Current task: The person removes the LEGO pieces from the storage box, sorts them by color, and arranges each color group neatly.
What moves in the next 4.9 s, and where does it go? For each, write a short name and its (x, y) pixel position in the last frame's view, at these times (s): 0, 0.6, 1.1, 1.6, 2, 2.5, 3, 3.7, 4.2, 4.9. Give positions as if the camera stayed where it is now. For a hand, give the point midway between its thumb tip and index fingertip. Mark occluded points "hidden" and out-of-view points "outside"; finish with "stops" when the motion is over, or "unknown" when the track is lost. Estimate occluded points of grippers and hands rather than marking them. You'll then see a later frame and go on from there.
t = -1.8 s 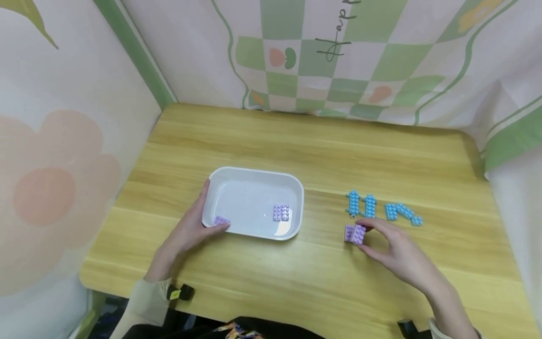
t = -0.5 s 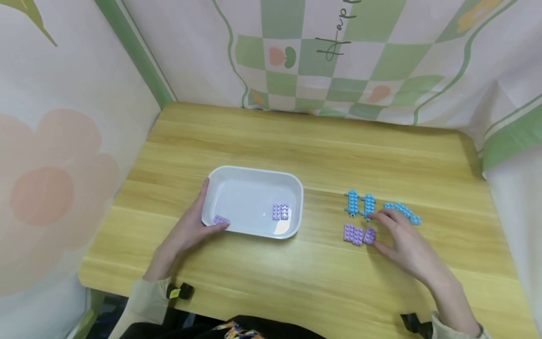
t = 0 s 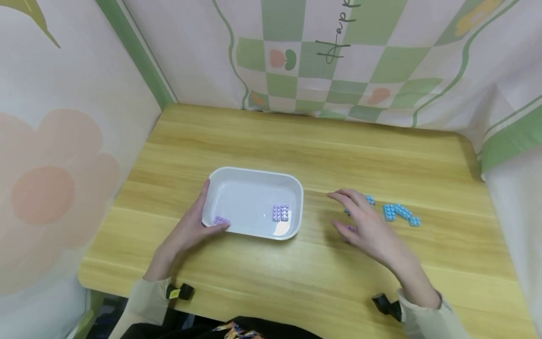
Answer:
purple LEGO brick: (221, 221) (221, 221) (221, 221) (223, 218) (232, 212) (244, 206) (259, 202) (280, 200) (310, 206) (350, 220)
right hand: (341, 209) (277, 210) (248, 216) (230, 222) (241, 213) (253, 207) (268, 204) (291, 202) (321, 208) (359, 222)

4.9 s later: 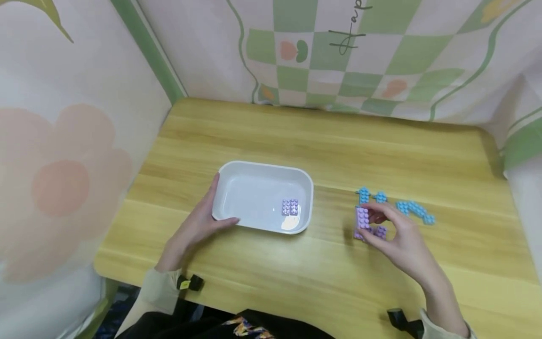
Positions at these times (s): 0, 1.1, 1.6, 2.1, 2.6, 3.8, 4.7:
purple LEGO brick: (362, 218) (393, 240) stops
purple LEGO brick: (286, 207) (286, 207) (286, 207) (286, 207) (286, 207) (287, 206) (315, 203)
right hand: (372, 220) (402, 242) (405, 227) (374, 196) (321, 187) (298, 213) (325, 205)

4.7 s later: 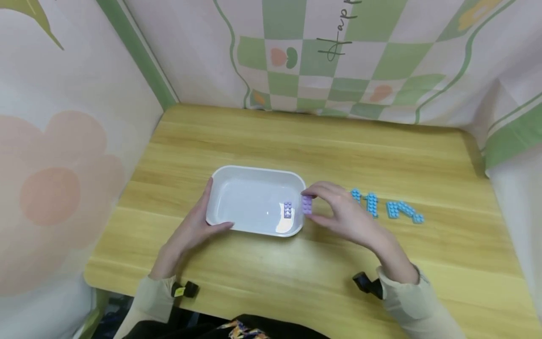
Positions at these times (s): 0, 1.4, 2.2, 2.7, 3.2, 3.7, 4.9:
purple LEGO brick: (307, 204) (395, 239) stops
right hand: (317, 206) (402, 240) (393, 218) (340, 196) (297, 199) (298, 211) (294, 208)

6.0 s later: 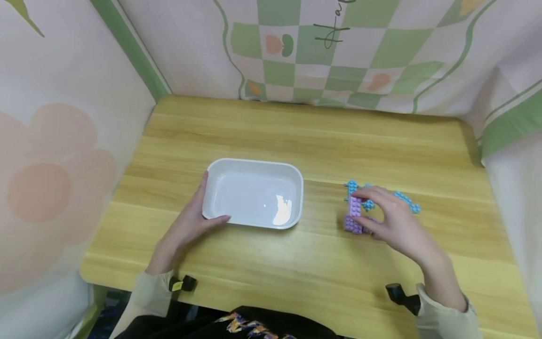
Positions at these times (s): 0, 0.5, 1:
purple LEGO brick: (355, 206) (406, 228) (403, 232)
right hand: (364, 209) (413, 229) (411, 234)

